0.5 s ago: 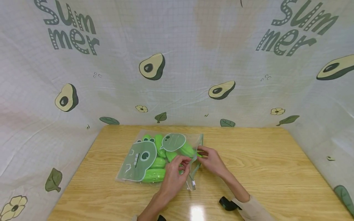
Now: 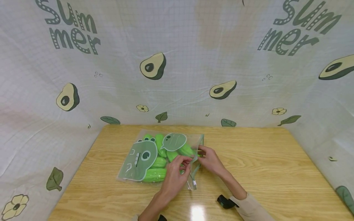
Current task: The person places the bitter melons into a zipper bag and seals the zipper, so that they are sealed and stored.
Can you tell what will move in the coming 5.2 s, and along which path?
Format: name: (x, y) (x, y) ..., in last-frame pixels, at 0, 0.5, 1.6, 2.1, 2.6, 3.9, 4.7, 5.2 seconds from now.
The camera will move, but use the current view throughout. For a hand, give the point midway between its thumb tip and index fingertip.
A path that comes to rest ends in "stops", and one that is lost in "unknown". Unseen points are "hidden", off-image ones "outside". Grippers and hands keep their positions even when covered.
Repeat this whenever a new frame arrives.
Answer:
green bitter melon: (185, 149) (183, 148) (177, 148) (178, 148) (182, 153) stops
left hand: (192, 166) (192, 166) (193, 166) (192, 167) (193, 167) (201, 187) (201, 210) (203, 208)
right hand: (195, 154) (192, 155) (187, 153) (187, 153) (196, 155) (210, 169) (205, 188) (200, 196)

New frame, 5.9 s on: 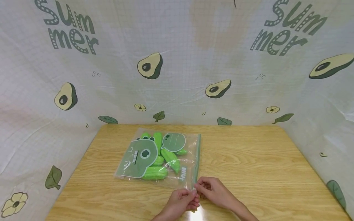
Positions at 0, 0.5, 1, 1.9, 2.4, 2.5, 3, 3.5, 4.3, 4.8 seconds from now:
right hand: (196, 192) (197, 189) (198, 183) (199, 172) (199, 167) (198, 167) (198, 162) (198, 156) (199, 147) (199, 142)

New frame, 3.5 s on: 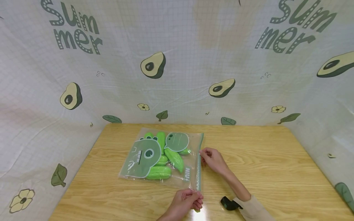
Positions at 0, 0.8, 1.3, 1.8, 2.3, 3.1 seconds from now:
right hand: (201, 156) (202, 147) (202, 142) (203, 137) (203, 133) (205, 135)

